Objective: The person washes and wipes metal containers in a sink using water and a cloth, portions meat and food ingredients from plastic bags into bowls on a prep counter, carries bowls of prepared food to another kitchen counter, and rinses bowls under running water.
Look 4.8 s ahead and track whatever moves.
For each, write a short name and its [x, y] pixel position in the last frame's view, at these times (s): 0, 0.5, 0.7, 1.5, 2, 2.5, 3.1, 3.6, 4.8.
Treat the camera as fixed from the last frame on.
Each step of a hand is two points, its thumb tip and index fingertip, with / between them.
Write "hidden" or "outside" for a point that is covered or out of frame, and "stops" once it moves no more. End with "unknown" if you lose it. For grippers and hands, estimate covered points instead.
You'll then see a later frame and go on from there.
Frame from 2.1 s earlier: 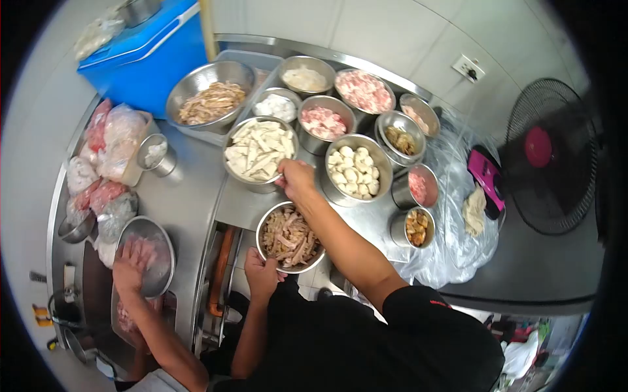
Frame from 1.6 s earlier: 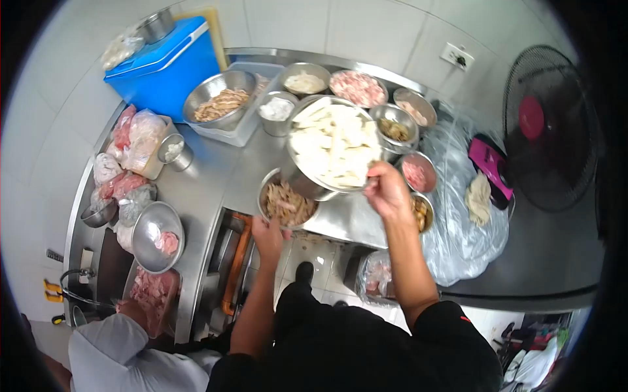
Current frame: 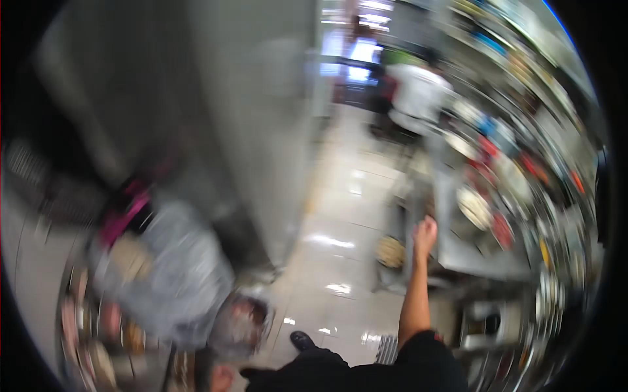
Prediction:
left hand: [231, 370]/[231, 367] outside outside unknown
right hand: [421, 225]/[422, 222] outside unknown

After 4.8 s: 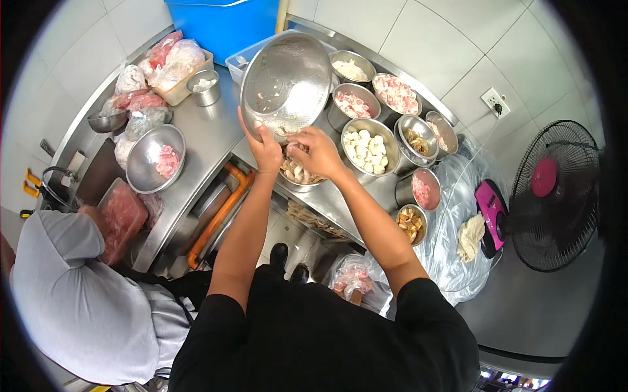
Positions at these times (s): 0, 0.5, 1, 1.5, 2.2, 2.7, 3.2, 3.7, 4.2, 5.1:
steel pot of brown meat strips: [302, 167] [302, 167] [302, 167] [302, 167] [302, 167] [302, 167] [305, 160] [345, 244] [392, 366] outside
large perforated steel colander: [286, 86] [265, 88] [279, 81] [218, 115] stops
left hand: [259, 122]/[245, 112] [246, 121]/[243, 118] [249, 114]/[241, 111] [208, 134]/[216, 135] [238, 162]/[239, 160] [290, 151]/[287, 140] [281, 157]/[280, 161] [316, 244]/[314, 250] [379, 352]/[377, 351] outside
right hand: [291, 150]/[292, 140] [300, 162]/[300, 141] [294, 137]/[295, 134] [335, 161]/[332, 153] [329, 137]/[327, 138] [345, 175]/[342, 175] [344, 221]/[340, 220] [382, 302]/[376, 302] outside/[411, 391] outside

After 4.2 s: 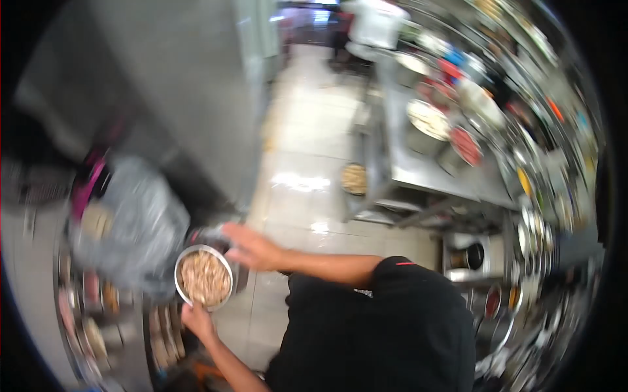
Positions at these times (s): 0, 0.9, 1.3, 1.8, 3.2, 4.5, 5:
steel pot of brown meat strips: [204, 277] [452, 164] [467, 148] [452, 148] hidden hidden hidden
left hand: [195, 298]/[197, 298] [420, 167]/[418, 171] [437, 154]/[436, 156] [307, 219]/[291, 207] outside outside outside
right hand: [233, 256]/[226, 233] [494, 175]/[486, 173] [492, 170]/[484, 168] [374, 135]/[359, 141] outside unknown

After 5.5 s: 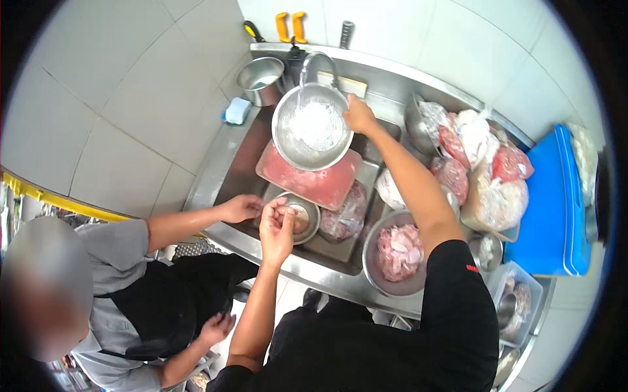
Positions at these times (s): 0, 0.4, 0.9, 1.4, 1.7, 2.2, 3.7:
large perforated steel colander: [313, 126] [301, 139] [341, 139] [306, 130] [298, 137] [314, 130] [289, 146]
left hand: [291, 209]/[286, 200] [266, 137]/[259, 138] [334, 113]/[336, 109] [289, 108]/[286, 106] [297, 103]/[303, 101] [292, 113]/[287, 113] [283, 111]/[287, 106]
right hand: [347, 109]/[353, 100] [337, 118]/[340, 110] [370, 120]/[370, 113] [288, 113]/[285, 116] [296, 158]/[298, 154] [295, 84]/[294, 85] [295, 104]/[296, 105]

